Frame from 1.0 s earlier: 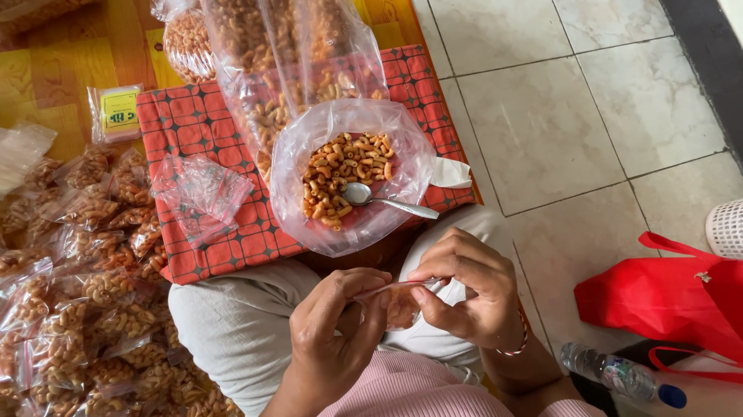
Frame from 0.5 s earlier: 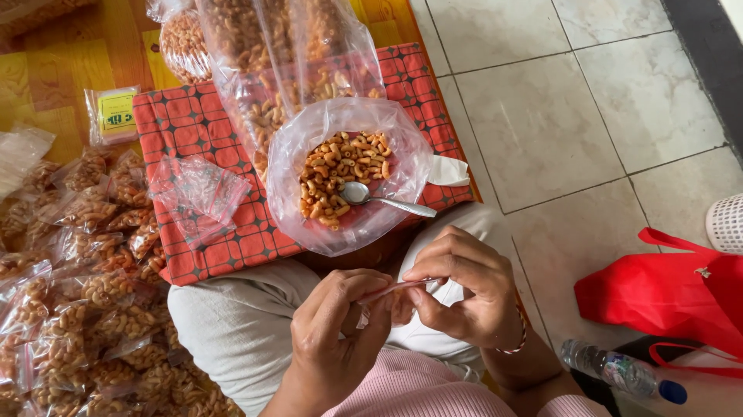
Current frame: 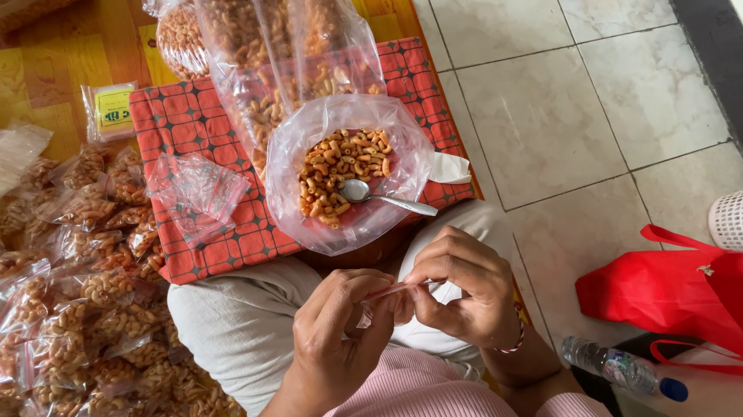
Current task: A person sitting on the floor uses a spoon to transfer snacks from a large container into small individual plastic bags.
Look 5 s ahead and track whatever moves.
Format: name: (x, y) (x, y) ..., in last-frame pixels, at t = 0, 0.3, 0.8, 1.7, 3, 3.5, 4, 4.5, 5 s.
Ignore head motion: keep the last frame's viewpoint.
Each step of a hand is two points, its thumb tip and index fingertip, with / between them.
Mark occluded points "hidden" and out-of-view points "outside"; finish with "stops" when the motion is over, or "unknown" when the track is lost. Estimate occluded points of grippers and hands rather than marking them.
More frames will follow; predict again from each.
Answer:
small empty clear zip bag: hidden hidden hidden hidden (215, 185) (227, 199) (251, 219) (160, 250) (288, 245)
left hand: (394, 300)/(388, 283) (388, 303)/(387, 286) (396, 302)/(396, 290) (387, 306)/(384, 302) (226, 205)/(220, 195) (236, 220)/(230, 221) (254, 244)/(256, 241) (167, 289)/(161, 296) (309, 271)/(295, 263)
right hand: (413, 292)/(410, 284) (414, 305)/(408, 282) (405, 302)/(408, 291) (403, 310)/(407, 297) (401, 271)/(395, 245) (370, 273)/(363, 254) (276, 253)/(257, 207) (214, 218)/(199, 187) (306, 258)/(306, 256)

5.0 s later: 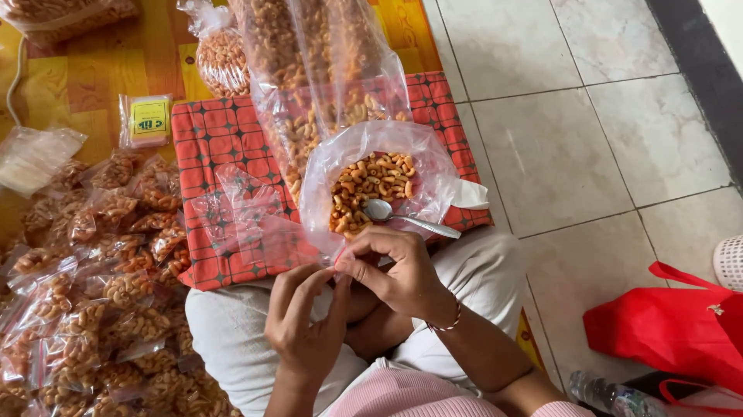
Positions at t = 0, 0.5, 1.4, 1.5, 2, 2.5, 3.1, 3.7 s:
small empty clear zip bag: (325, 253) (357, 248) (387, 302) (385, 310) (373, 302) (323, 293) (321, 288) (364, 244)
metal spoon: (407, 218) (407, 218) (407, 218) (407, 218) (407, 218) (404, 208) (407, 197) (462, 207)
left hand: (342, 280)/(331, 271) (367, 279)/(364, 281) (396, 325)/(393, 273) (395, 334)/(388, 280) (383, 308)/(371, 271) (349, 289)/(308, 243) (352, 290)/(323, 259) (382, 253)/(350, 230)
right hand: (343, 266)/(342, 265) (378, 259)/(383, 248) (396, 312)/(397, 292) (395, 326)/(401, 300) (402, 282)/(396, 270) (419, 216)/(415, 207) (432, 209)/(429, 198) (520, 199)/(507, 192)

